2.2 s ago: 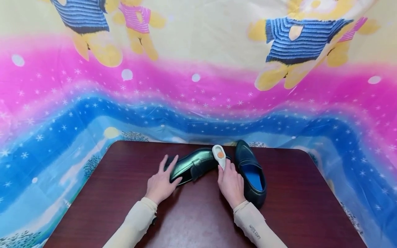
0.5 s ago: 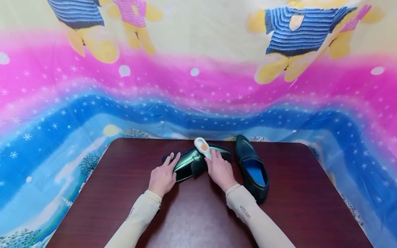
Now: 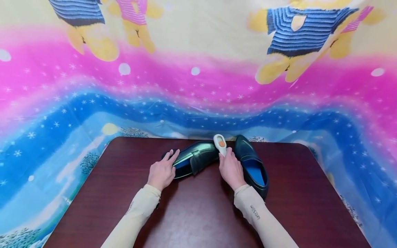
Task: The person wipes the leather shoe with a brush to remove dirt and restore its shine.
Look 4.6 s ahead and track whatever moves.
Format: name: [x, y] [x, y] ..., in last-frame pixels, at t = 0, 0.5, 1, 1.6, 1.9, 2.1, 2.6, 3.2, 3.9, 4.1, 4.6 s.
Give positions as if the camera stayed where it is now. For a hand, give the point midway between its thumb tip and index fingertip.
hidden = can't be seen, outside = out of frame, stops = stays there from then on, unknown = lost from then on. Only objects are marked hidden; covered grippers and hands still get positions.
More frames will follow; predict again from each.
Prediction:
dark leather loafer: [195, 159] [192, 157] [196, 155] [193, 157] [195, 157] [195, 157] [189, 158] [182, 158] stops
white shoe brush: [223, 148] [203, 144] [229, 149] [204, 142] [219, 144] [226, 146] [208, 145] [215, 149] [194, 146] [202, 147] [213, 146]
left hand: [178, 158] [178, 155] [178, 154] [178, 156] [178, 155] [177, 155] [172, 155] [163, 158] stops
right hand: [223, 153] [206, 148] [230, 152] [207, 146] [221, 148] [226, 149] [212, 148] [218, 154] [196, 149] [205, 152] [215, 150]

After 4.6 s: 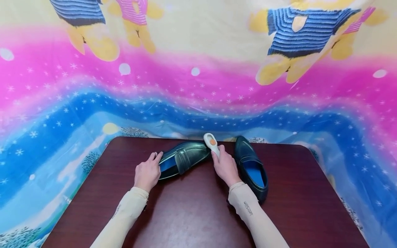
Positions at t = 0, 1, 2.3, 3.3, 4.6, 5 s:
white shoe brush: [213, 146] [218, 149] [201, 146] [208, 148] [215, 149] [198, 144]
right hand: [215, 151] [219, 154] [204, 151] [211, 153] [217, 155] [201, 149]

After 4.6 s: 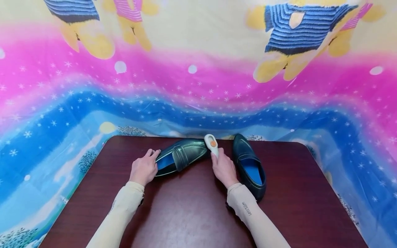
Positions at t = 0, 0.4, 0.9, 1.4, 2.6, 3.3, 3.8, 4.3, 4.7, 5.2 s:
white shoe brush: [213, 147] [196, 143] [213, 144] [218, 138] [284, 143] [284, 151] [282, 154] [279, 158] [280, 159] [283, 162]
right hand: [215, 153] [199, 148] [216, 151] [221, 142] [288, 146] [291, 154] [288, 158] [285, 161] [285, 163] [280, 150]

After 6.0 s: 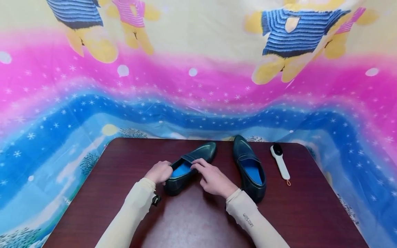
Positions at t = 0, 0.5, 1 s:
dark leather loafer: [190, 167] [198, 169] hidden
left hand: [173, 168] [191, 173] unknown
right hand: [196, 174] [207, 178] unknown

